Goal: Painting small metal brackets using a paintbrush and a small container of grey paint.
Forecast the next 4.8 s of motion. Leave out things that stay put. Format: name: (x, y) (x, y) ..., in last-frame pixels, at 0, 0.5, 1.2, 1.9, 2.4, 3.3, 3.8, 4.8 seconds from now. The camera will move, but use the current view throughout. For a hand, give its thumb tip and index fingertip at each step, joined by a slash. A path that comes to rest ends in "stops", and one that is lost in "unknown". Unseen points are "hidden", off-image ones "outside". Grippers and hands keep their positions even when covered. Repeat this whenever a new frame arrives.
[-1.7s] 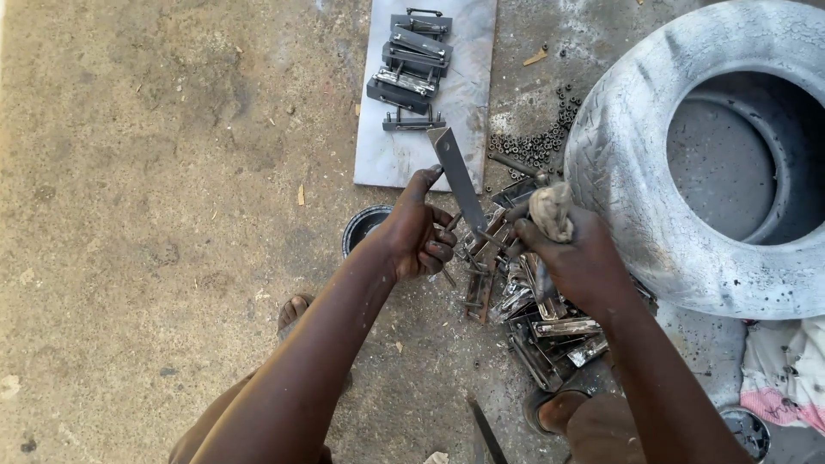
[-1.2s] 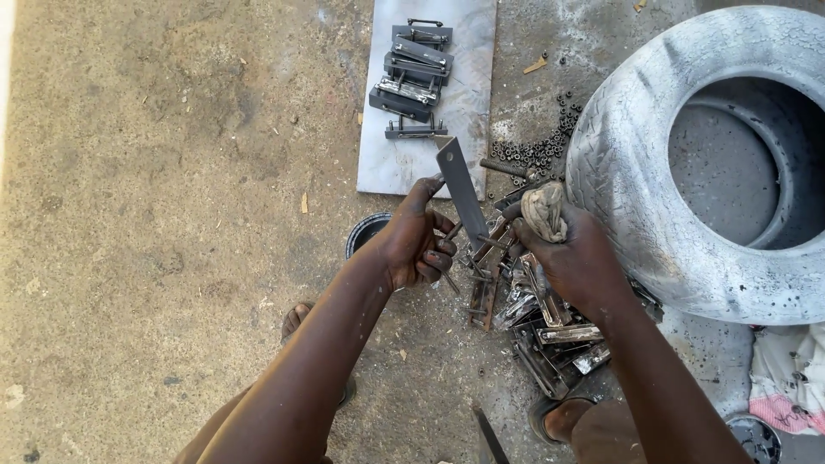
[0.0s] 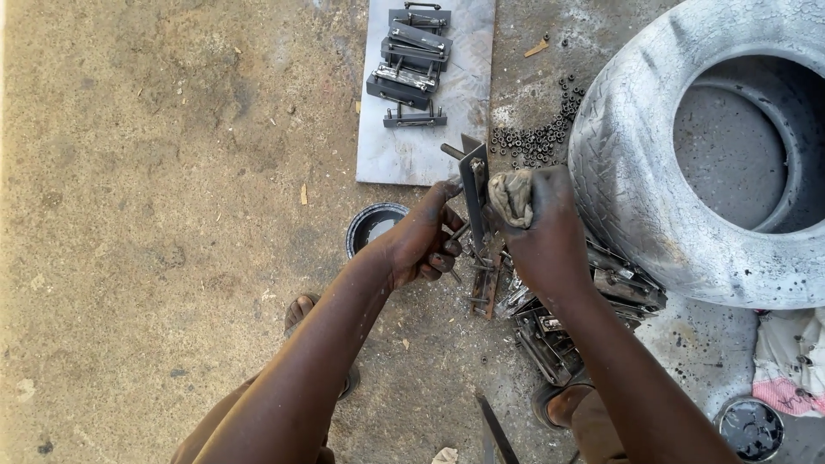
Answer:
grey painted angle bracket: (474, 193) (477, 189) (473, 211) (415, 164) (411, 132) (427, 135) stops
rusty angle bracket with holes: hidden hidden hidden hidden hidden hidden (517, 247) (565, 280)
paintbrush: hidden hidden hidden hidden hidden hidden (557, 287) (603, 342)
crumpled beige rag: (512, 197) (514, 192) (504, 215) (427, 160) (424, 121) (483, 242) (543, 220) (597, 257)
square U-bolt: (477, 196) (482, 193) (471, 211) (411, 164) (412, 136) (427, 140) stops
rusty square U-bolt: hidden hidden hidden hidden hidden hidden (484, 233) (501, 217)
left hand: (459, 181)/(459, 223) (443, 179)/(465, 228) (480, 224)/(459, 222) (452, 184)/(442, 187) (445, 159)/(429, 161) (422, 150)/(421, 165) (469, 208)/(462, 217) (489, 224)/(484, 234)
right hand: (496, 217)/(520, 181) (486, 231)/(508, 200) (514, 248)/(517, 206) (442, 171)/(437, 155) (433, 140)/(434, 107) (502, 241)/(502, 245) (522, 242)/(530, 239) (564, 267)/(572, 277)

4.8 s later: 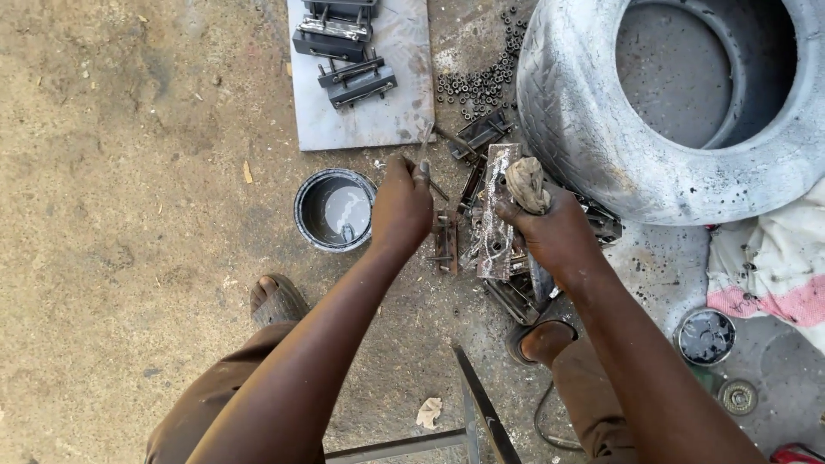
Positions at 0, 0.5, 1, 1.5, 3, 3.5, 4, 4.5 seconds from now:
rusty angle bracket with holes: (499, 213) (482, 188) (490, 129) (472, 132) (86, 69) (150, 72) (159, 69) (171, 60)
paintbrush: (539, 268) (523, 241) (514, 204) (488, 214) (345, 204) (342, 199) (332, 211) (367, 217)
crumpled beige rag: (527, 184) (535, 165) (561, 131) (535, 135) (341, 188) (363, 190) (355, 199) (398, 212)
rusty square U-bolt: (432, 157) hidden hidden hidden (426, 185) stops
left hand: (420, 166)/(419, 178) (465, 174)/(469, 182) (442, 156)/(443, 158) (431, 145)/(438, 164) (62, 65)/(106, 94) (125, 87)/(152, 97) (126, 74)/(160, 99) (141, 85)/(180, 78)
right hand: (495, 199)/(506, 209) (493, 184)/(499, 189) (505, 144)/(508, 146) (483, 140)/(491, 143) (336, 199)/(344, 175) (345, 197)/(353, 213) (334, 212)/(337, 207) (367, 218)/(370, 211)

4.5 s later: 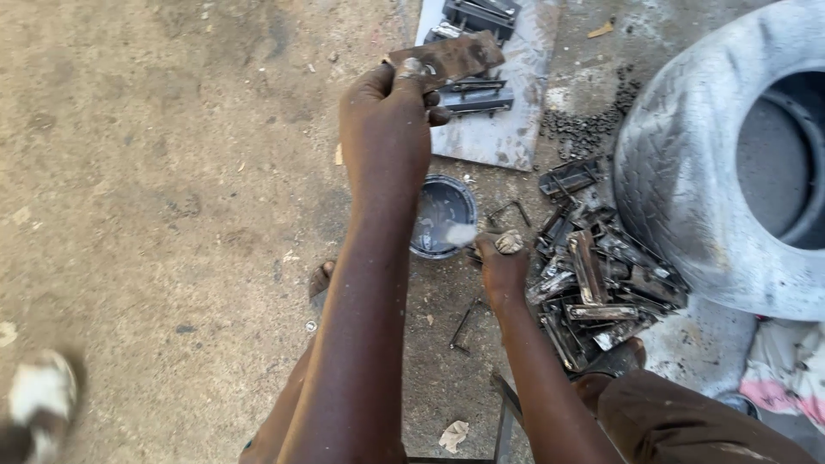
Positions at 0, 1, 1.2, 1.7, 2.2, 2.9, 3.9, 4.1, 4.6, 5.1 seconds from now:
rusty angle bracket with holes: (446, 61) (502, 131) (521, 142) (509, 128) (504, 115) (518, 115) (532, 126) (538, 128) (545, 130) (556, 140)
paintbrush: (474, 237) (588, 152) (599, 146) (581, 136) (628, 137) (637, 129) (666, 128) (645, 131) (665, 130) (621, 130)
crumpled beige rag: (509, 241) (682, 164) (699, 160) (690, 147) (716, 145) (742, 139) (782, 134) (757, 132) (766, 135) (742, 132)
left hand: (407, 76)/(442, 79) (448, 116)/(455, 126) (474, 124)/(481, 138) (468, 112)/(480, 126) (447, 99)/(459, 108) (462, 95)/(474, 112) (477, 108)/(487, 113) (486, 110)/(495, 117) (494, 109)/(508, 132) (521, 130)/(538, 151)
right hand: (475, 239)/(479, 233) (625, 153)/(610, 139) (642, 146)/(631, 133) (623, 131)/(626, 120) (650, 129)/(663, 122) (668, 125)/(677, 116) (699, 118)/(719, 112) (676, 120)/(694, 115) (692, 120)/(715, 114) (651, 119)/(666, 109)

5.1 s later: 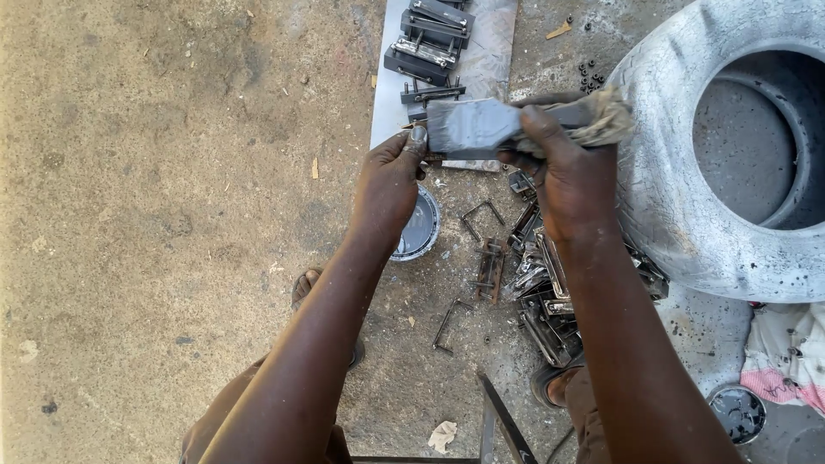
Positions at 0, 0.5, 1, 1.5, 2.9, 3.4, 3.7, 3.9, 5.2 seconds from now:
rusty angle bracket with holes: (456, 139) (454, 139) (461, 140) (467, 136) (497, 181) (391, 134) (379, 104) (343, 73) (401, 65)
paintbrush: (503, 125) (500, 131) (553, 133) (604, 115) (530, 128) (476, 199) (414, 209) (402, 214) (465, 197)
crumpled beige rag: (605, 117) (603, 119) (610, 124) (713, 100) (632, 109) (511, 185) (429, 198) (411, 206) (510, 189)
left hand: (422, 132)/(443, 150) (413, 124)/(434, 134) (411, 127)/(433, 142) (433, 149)/(440, 156) (460, 179)/(451, 191) (349, 128)/(357, 121) (332, 115)/(336, 111) (311, 102)/(313, 96) (351, 93)/(351, 76)
right hand: (524, 113)/(539, 102) (525, 114)/(538, 106) (549, 131)/(562, 126) (624, 95)/(639, 104) (553, 112)/(556, 114) (481, 197)/(491, 185) (417, 210)/(421, 217) (406, 211)/(408, 222) (479, 196)/(481, 189)

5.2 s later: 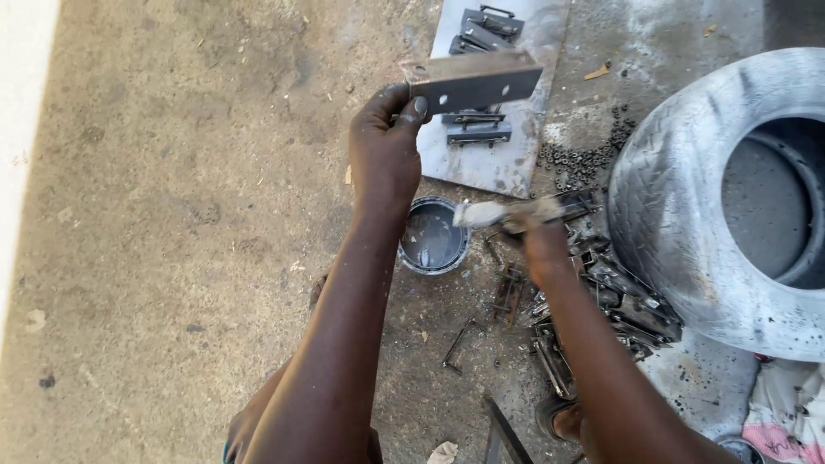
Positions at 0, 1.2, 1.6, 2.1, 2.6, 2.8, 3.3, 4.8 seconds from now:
rusty angle bracket with holes: (472, 82) (556, 179) (556, 170) (530, 158) (524, 151) (523, 152) (557, 218) (491, 138)
paintbrush: (496, 214) (596, 147) (633, 170) (629, 179) (645, 165) (641, 178) (614, 151) (562, 167)
crumpled beige rag: (541, 211) (701, 158) (705, 153) (712, 172) (744, 168) (729, 167) (727, 136) (634, 191)
left hand: (421, 102)/(422, 86) (512, 170)/(517, 166) (515, 170)/(519, 167) (483, 153)/(485, 149) (470, 148)/(475, 144) (470, 148)/(476, 146) (528, 207)/(534, 203) (437, 161)/(434, 166)
right hand: (511, 214)/(513, 208) (653, 148)/(640, 145) (658, 162)/(657, 158) (667, 175)/(662, 182) (690, 159)/(674, 164) (680, 170)/(671, 173) (664, 142)/(681, 134) (574, 180)/(577, 162)

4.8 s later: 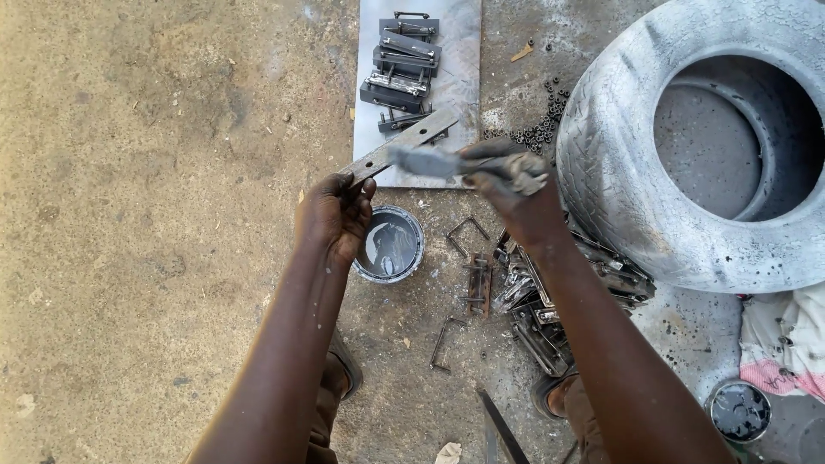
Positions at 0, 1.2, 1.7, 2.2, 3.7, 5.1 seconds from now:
rusty angle bracket with holes: (400, 146) (419, 154) (414, 160) (421, 155) (438, 251) (337, 120)
paintbrush: (454, 164) (483, 149) (448, 163) (549, 149) (440, 231) (384, 245)
crumpled beige rag: (525, 173) (552, 143) (508, 162) (556, 147) (442, 224) (388, 235)
left hand: (351, 179)/(351, 183) (382, 162)/(385, 157) (378, 165)/(381, 165) (385, 169)/(384, 169) (418, 246)/(422, 241) (317, 156)/(330, 148)
right hand: (468, 173)/(467, 156) (512, 125)/(506, 138) (458, 155)/(462, 154) (544, 144)/(539, 133) (445, 230)/(440, 223) (385, 239)/(391, 248)

